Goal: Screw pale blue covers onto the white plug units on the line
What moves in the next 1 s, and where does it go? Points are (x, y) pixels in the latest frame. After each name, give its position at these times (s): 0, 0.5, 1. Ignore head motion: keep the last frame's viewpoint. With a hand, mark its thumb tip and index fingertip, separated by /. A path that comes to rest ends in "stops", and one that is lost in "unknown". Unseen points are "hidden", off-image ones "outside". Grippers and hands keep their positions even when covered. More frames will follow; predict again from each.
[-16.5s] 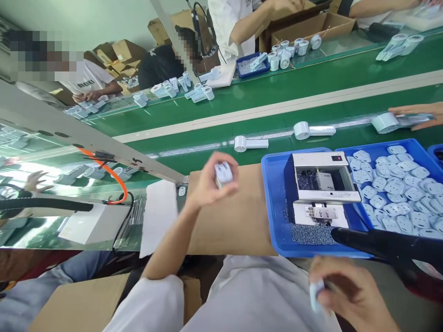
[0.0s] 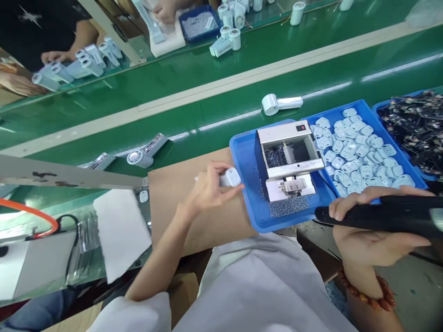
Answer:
white plug unit: (227, 179) (220, 122) (225, 122)
white plug unit: (147, 152) (147, 152) (151, 144)
left hand: (241, 186)/(229, 167) (236, 128)/(238, 116) (176, 140)/(167, 132)

